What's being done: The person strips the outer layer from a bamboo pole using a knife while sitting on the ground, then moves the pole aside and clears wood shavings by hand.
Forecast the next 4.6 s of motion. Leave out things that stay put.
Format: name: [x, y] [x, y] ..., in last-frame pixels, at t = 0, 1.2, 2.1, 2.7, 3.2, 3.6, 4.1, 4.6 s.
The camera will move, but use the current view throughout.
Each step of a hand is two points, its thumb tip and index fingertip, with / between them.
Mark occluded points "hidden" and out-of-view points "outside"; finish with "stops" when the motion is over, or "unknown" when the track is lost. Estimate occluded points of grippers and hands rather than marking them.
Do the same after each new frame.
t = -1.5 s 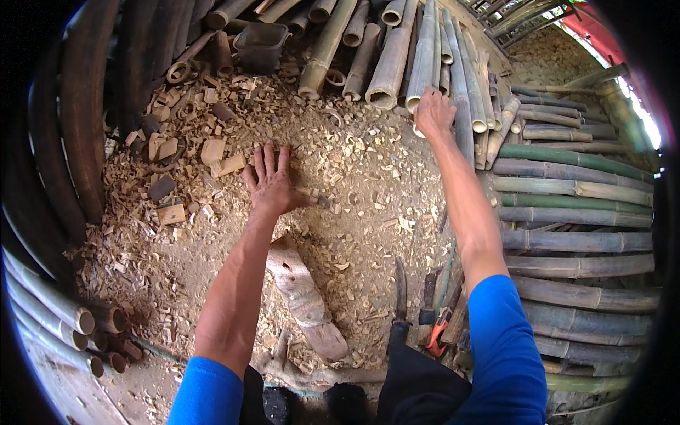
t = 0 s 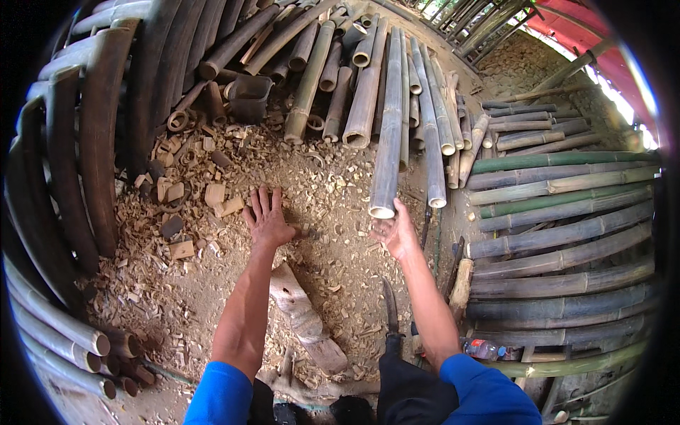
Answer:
long grey bamboo pole: [391, 122] [417, 254] [290, 386] [330, 324] outside outside outside outside
pale wooden block: [304, 317] [304, 317] [304, 317] [304, 317] [304, 317] [304, 317] [303, 323] [312, 366]
left hand: [301, 232]/[274, 186] [314, 257]/[281, 217] outside [326, 352]/[308, 331] outside outside outside outside
right hand: [396, 200]/[381, 206] [389, 370]/[396, 348] outside outside/[362, 423] [529, 359]/[490, 339] [432, 414]/[414, 403] [359, 423]/[373, 397] outside/[384, 417]

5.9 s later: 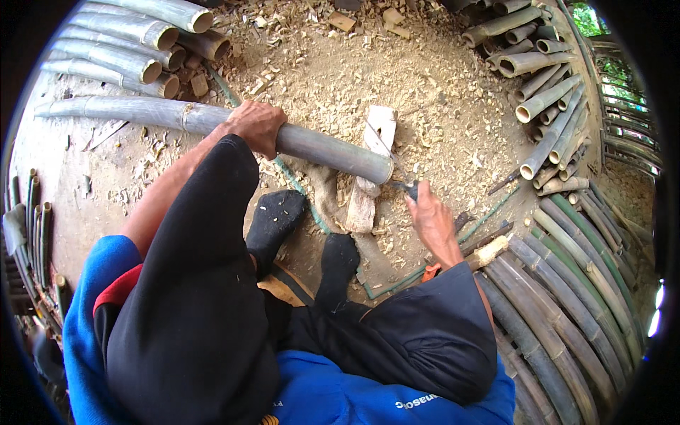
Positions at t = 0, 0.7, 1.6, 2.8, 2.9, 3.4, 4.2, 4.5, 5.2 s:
long grey bamboo pole: [218, 120] [202, 127] [184, 133] [180, 151] [179, 152] [176, 155] [161, 150] [171, 149] [167, 152]
long knife with black-wrapped handle: [399, 170] [408, 174] [405, 192] [401, 213] [399, 206] [376, 180] [365, 177] [375, 196] [351, 161]
left hand: [267, 149]/[273, 132] [257, 149]/[260, 135] [248, 152]/[249, 136] [233, 182]/[236, 154] [233, 178]/[233, 156] [229, 180]/[232, 162] [220, 174]/[220, 157] [228, 162]/[230, 147] [229, 165]/[227, 151]
right hand: [409, 202]/[419, 195] [398, 220]/[419, 206] [397, 232]/[412, 220] [406, 267]/[420, 254] [403, 275]/[420, 257] [382, 241]/[401, 228] [378, 215]/[393, 205] [366, 231]/[386, 221] [352, 232]/[374, 216]

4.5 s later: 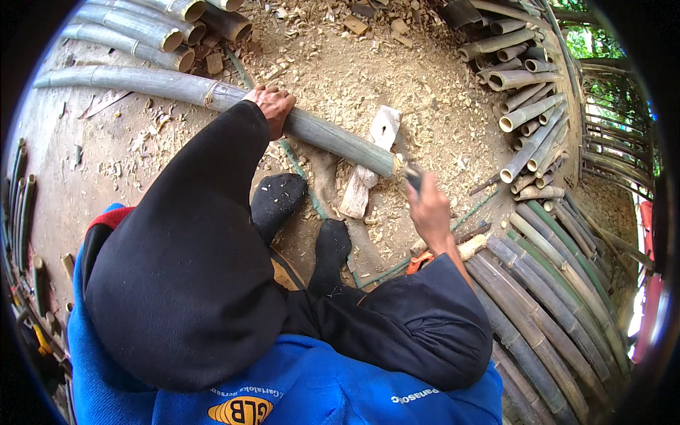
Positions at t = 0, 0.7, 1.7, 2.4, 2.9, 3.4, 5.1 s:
long grey bamboo pole: [225, 97] [218, 100] [216, 94] [220, 105] [218, 100] [221, 111] [245, 93]
long knife with black-wrapped handle: [406, 165] [394, 131] [426, 126] [396, 163] [396, 147] [402, 156] [435, 165]
left hand: [278, 120]/[284, 107] [278, 124]/[280, 111] [263, 130]/[270, 112] [273, 131]/[276, 119] [270, 124]/[275, 113] [277, 126]/[281, 115] [290, 130]/[295, 110]
right hand: [406, 185]/[419, 181] [404, 177]/[419, 168] [423, 171]/[432, 167] [409, 195]/[422, 194] [403, 182]/[417, 180] [411, 191]/[424, 187] [443, 196]/[446, 189]

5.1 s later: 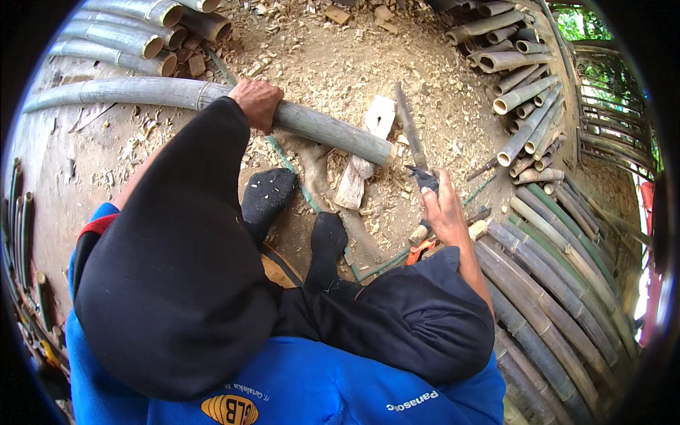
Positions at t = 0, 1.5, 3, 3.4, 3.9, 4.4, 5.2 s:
long grey bamboo pole: [216, 95] [197, 110] [199, 96] [191, 103] [189, 83] [191, 85] [206, 103]
long knife with black-wrapped handle: [416, 151] [370, 127] [417, 127] [372, 104] [414, 121] [395, 143] [414, 148]
left hand: [264, 127]/[268, 107] [251, 124]/[251, 110] [256, 107]/[262, 96] [247, 115]/[252, 103] [248, 94]/[253, 81] [249, 98]/[254, 87] [257, 139]/[263, 116]
right hand: [428, 184]/[431, 175] [380, 159]/[396, 152] [395, 162]/[414, 143] [372, 153]/[392, 136] [386, 146]/[403, 134] [388, 161]/[402, 154] [410, 184]/[411, 181]

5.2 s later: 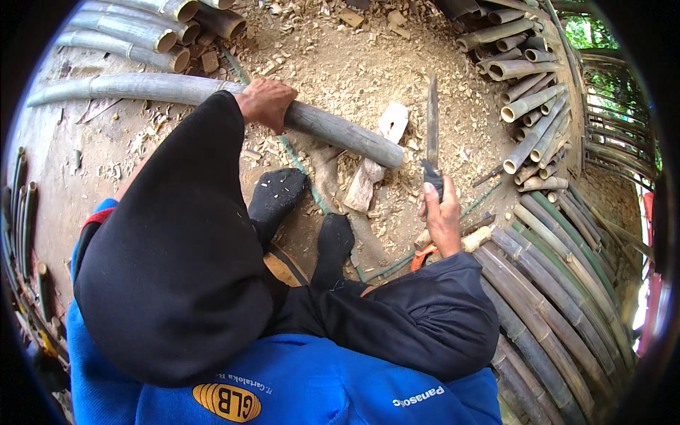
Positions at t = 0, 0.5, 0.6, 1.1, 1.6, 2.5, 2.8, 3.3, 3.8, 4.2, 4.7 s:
long grey bamboo pole: [225, 89] [232, 83] [225, 87] [212, 97] [210, 84] [207, 99] [230, 88] [241, 88] [222, 88] [225, 81] [219, 74]
long knife with black-wrapped handle: [432, 149] [415, 156] [403, 148] [393, 149] [391, 128] [406, 164] [429, 165] [413, 167] [400, 148] [418, 161] [410, 151]
left hand: [275, 129]/[283, 106] [280, 107]/[283, 96] [277, 111]/[281, 100] [268, 112]/[272, 101] [272, 102]/[274, 90] [268, 117]/[274, 105] [284, 110]/[292, 96] [292, 112]/[298, 100] [280, 106]/[286, 94] [279, 105]/[282, 95] [271, 99]/[275, 86]
right hand: [427, 183]/[427, 181] [413, 174]/[425, 168] [413, 170]/[427, 168] [402, 174]/[417, 173] [401, 167]/[417, 163] [412, 192]/[422, 189] [423, 181]/[436, 177] [411, 188]/[421, 185] [405, 181]/[416, 181] [410, 177]/[419, 173] [408, 171]/[419, 166]

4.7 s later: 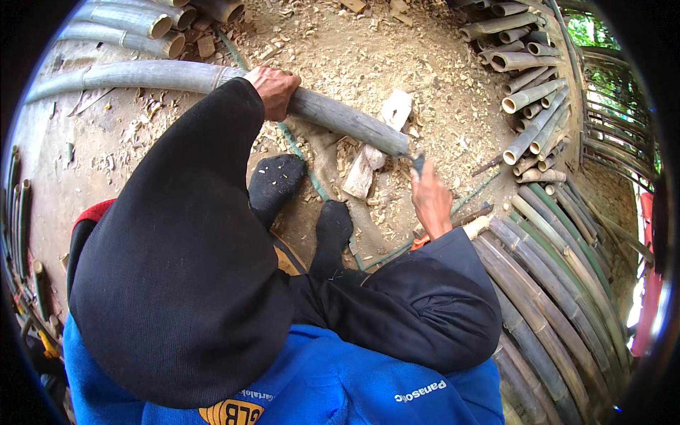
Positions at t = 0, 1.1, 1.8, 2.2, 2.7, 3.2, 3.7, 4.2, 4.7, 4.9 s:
long grey bamboo pole: [223, 78] [233, 99] [211, 115] [277, 90] [288, 89] [274, 98] [265, 102] [258, 106] [241, 103] [243, 104]
long knife with black-wrapped handle: [416, 154] [423, 159] [504, 281] [465, 195] [424, 130] [429, 158] [427, 140] [417, 127] [431, 120] [406, 149]
left hand: [278, 103]/[281, 90] [284, 133]/[289, 115] [293, 151]/[300, 130] [328, 119]/[330, 105] [312, 105]/[323, 94] [310, 112]/[316, 103] [305, 117]/[311, 107] [299, 119]/[307, 109] [289, 114]/[294, 105] [292, 119]/[299, 108]
right hand: [415, 174]/[426, 169] [415, 190]/[426, 182] [482, 310]/[485, 295] [464, 214]/[465, 204] [433, 156]/[439, 145] [436, 173]/[442, 166] [430, 169]/[439, 167] [416, 165]/[428, 150] [418, 162]/[427, 147] [417, 176]/[426, 168]

